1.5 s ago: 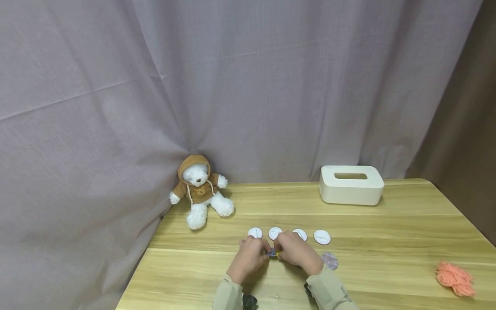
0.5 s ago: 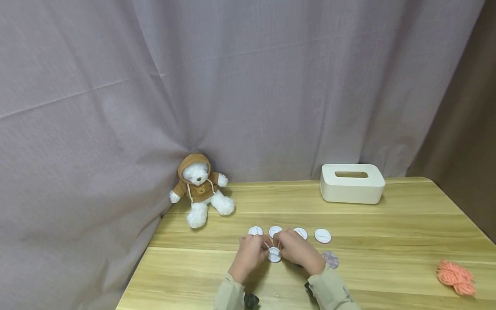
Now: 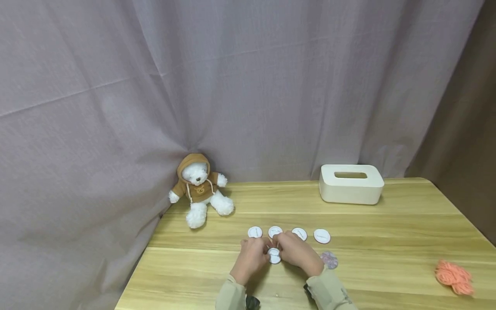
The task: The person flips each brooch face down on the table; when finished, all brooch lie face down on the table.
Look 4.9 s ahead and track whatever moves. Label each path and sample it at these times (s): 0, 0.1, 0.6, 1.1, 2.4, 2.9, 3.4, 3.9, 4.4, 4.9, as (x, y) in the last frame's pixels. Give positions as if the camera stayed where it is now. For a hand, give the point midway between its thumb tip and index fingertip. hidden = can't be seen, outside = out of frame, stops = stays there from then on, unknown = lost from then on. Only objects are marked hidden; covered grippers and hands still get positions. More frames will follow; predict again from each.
left hand: (278, 252) (278, 251) (279, 249) (290, 246) (300, 259) (302, 261) (303, 256) (303, 254) (304, 256) (303, 260)
right hand: (287, 250) (287, 250) (289, 247) (298, 245) (315, 259) (315, 260) (317, 256) stops

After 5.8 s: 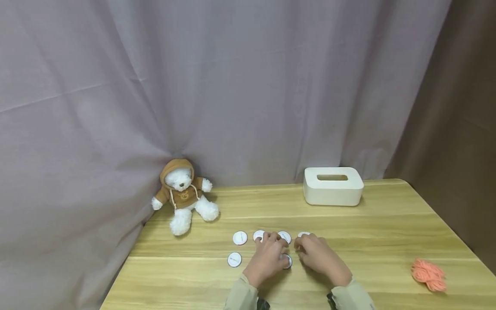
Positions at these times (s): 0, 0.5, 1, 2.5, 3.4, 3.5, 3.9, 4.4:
left hand: (295, 252) (306, 256) (312, 263) (314, 265) (314, 259) (314, 259) (311, 259) (313, 254)
right hand: (305, 250) (316, 256) (324, 264) (323, 265) (324, 259) (324, 259) (323, 257) (322, 255)

